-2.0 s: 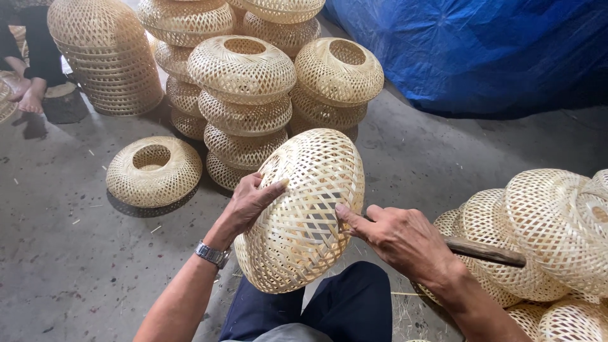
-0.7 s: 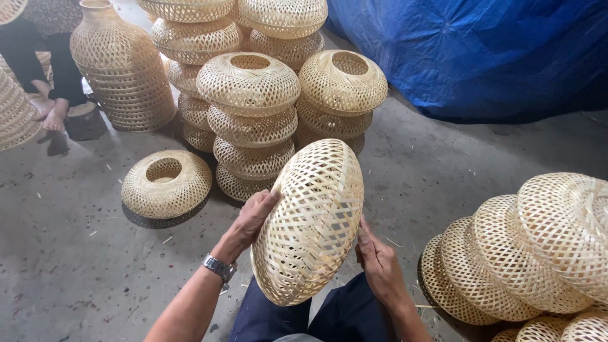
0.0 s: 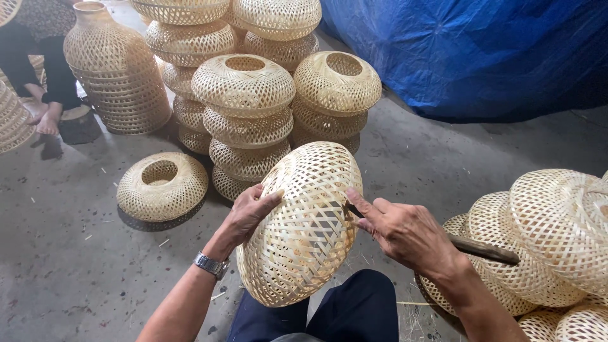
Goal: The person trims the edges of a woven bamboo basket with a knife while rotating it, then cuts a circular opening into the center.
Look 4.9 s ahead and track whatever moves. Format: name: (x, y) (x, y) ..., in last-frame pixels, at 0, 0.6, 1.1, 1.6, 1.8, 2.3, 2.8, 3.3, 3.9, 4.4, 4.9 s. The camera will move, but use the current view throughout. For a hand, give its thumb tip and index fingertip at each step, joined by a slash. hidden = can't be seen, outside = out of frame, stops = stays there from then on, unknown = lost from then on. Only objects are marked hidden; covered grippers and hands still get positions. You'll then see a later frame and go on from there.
round woven bamboo basket: (300, 224) (296, 220) (297, 217) (296, 215) (297, 212) (295, 216) stops
long-handled knife: (429, 237) (383, 219) (357, 255) (349, 285) (350, 284) (385, 241) (398, 229) (400, 232) (394, 228) (405, 226) (389, 231)
left hand: (280, 194)/(282, 194) (270, 189)/(275, 198) (263, 182)/(273, 198) (261, 182)/(276, 196) (259, 182)/(277, 193) (258, 187)/(273, 187) (260, 189)/(274, 201) stops
right hand: (360, 227)/(349, 185) (369, 223)/(360, 203) (352, 243)/(345, 226) (345, 239)/(338, 222) (346, 234)/(337, 217) (335, 220)/(337, 182) (333, 220)/(327, 178) (338, 223)/(316, 193) (368, 204)/(360, 178) (338, 222)/(330, 177) (337, 225)/(317, 197)

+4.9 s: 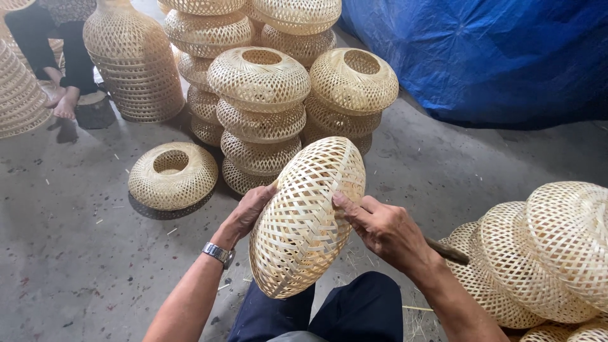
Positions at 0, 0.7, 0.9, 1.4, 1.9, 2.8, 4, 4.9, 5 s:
long-handled knife: (404, 234) (415, 242) (410, 241) (408, 236) (406, 212) (407, 261) (360, 266) (356, 272) (356, 272)
right hand: (349, 225)/(332, 195) (369, 211)/(375, 176) (350, 226)/(351, 181) (345, 227)/(332, 193) (391, 196)/(395, 173) (343, 251)/(331, 205) (353, 225)/(354, 206) (353, 223)/(345, 208) (354, 223)/(345, 208)

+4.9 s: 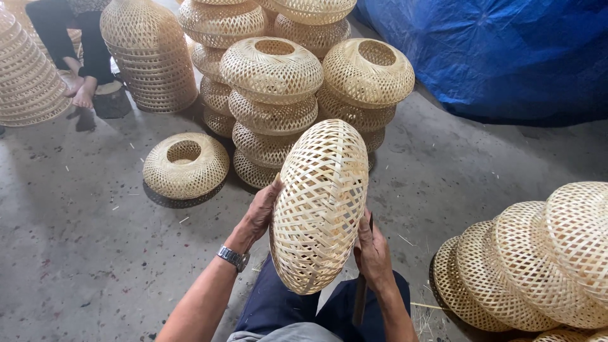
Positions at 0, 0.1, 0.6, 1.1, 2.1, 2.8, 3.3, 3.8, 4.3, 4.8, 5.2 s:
long-handled knife: (364, 269) (364, 269) (393, 250) (409, 260) (418, 256) (367, 280) (384, 260) (425, 254) (427, 254) (424, 235) (425, 262)
left hand: (277, 181)/(295, 187) (277, 182)/(294, 188) (280, 179)/(295, 181) (285, 181)/(291, 174) (279, 177)/(289, 180) (273, 169)/(293, 179) (280, 180)/(291, 183) (289, 186)/(287, 173) (293, 188)/(290, 174) (284, 189)/(292, 174) (288, 187)/(294, 177)
right hand: (362, 219)/(355, 205) (364, 219)/(355, 204) (380, 227)/(386, 196) (355, 234)/(366, 190) (413, 221)/(421, 199) (350, 241)/(350, 224) (382, 238)/(367, 230) (366, 231)/(375, 186) (364, 236)/(353, 202) (406, 216)/(413, 187) (365, 245)/(370, 198)

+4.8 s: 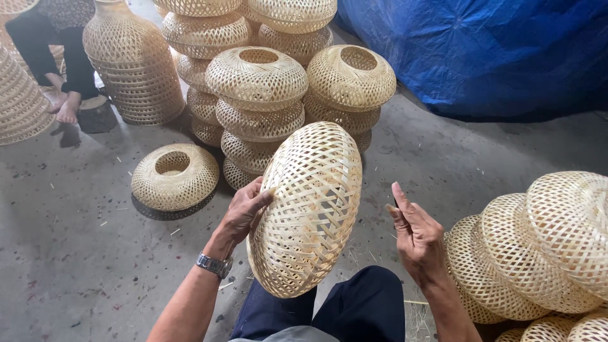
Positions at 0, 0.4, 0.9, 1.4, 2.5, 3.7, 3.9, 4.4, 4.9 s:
round woven bamboo basket: (305, 209) (307, 209) (305, 211) (304, 210) (307, 208) (305, 202) (300, 195) (283, 186) (280, 191)
long-handled knife: (409, 231) (410, 256) (419, 258) (409, 228) (400, 254) (393, 235) (392, 239) (367, 235) (374, 222)
left hand: (272, 194)/(279, 180) (275, 192)/(282, 182) (277, 195)/(280, 176) (270, 193)/(276, 180) (264, 186)/(280, 182) (277, 200)/(271, 187) (281, 205)/(265, 187) (293, 211)/(251, 190) (285, 215)/(248, 194)
right hand: (391, 213)/(395, 185) (353, 244)/(355, 198) (351, 247)/(335, 209) (392, 212)/(398, 186) (355, 236)/(347, 205) (371, 221)/(370, 192) (378, 221)/(385, 195) (345, 225)/(356, 187) (361, 212)/(366, 186)

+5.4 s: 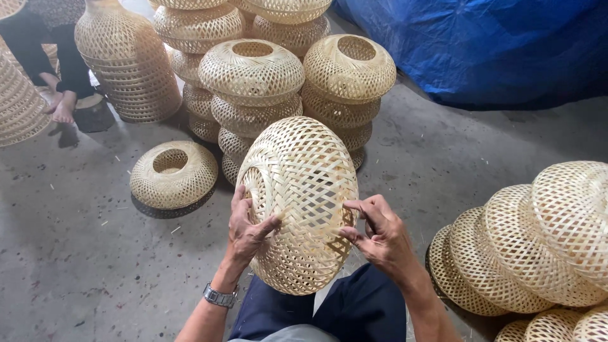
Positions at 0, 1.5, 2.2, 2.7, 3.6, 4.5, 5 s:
round woven bamboo basket: (297, 205) (291, 211) (307, 216) (304, 205) (308, 205) (323, 213) (327, 212)
long-handled knife: (373, 235) (378, 273) (374, 286) (398, 228) (390, 262) (377, 274) (380, 272)
left hand: (281, 218)/(264, 203) (272, 216)/(259, 210) (289, 231)/(274, 208) (290, 253)/(268, 214) (277, 206)/(273, 198) (297, 217)/(282, 187) (300, 195)/(299, 185)
right hand: (340, 232)/(344, 204) (359, 236)/(366, 211) (355, 257)/(364, 227) (367, 224)/(381, 189) (375, 218)/(379, 205) (388, 227)/(372, 245) (385, 224)/(374, 207)

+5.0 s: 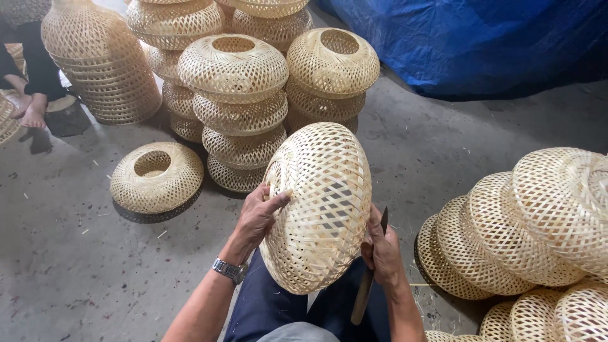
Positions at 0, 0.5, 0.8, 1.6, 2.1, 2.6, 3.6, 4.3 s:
round woven bamboo basket: (315, 208) (309, 181) (308, 171) (292, 180) (325, 179) (327, 188) (337, 203) (347, 220)
long-handled knife: (371, 265) (365, 302) (363, 295) (389, 256) (398, 260) (415, 259) (419, 277) (412, 281)
left hand: (287, 193)/(286, 183) (274, 171)/(284, 172) (269, 165)/(282, 165) (242, 171)/(268, 163) (227, 181)/(253, 177) (234, 208)/(257, 195) (253, 220)/(266, 199) (292, 239)/(279, 208)
right hand: (373, 217)/(362, 201) (364, 271)/(354, 263) (361, 271)/(347, 267) (380, 218)/(390, 212) (406, 229)/(400, 213) (393, 237)/(419, 206) (405, 254)/(426, 226) (410, 231)/(416, 204)

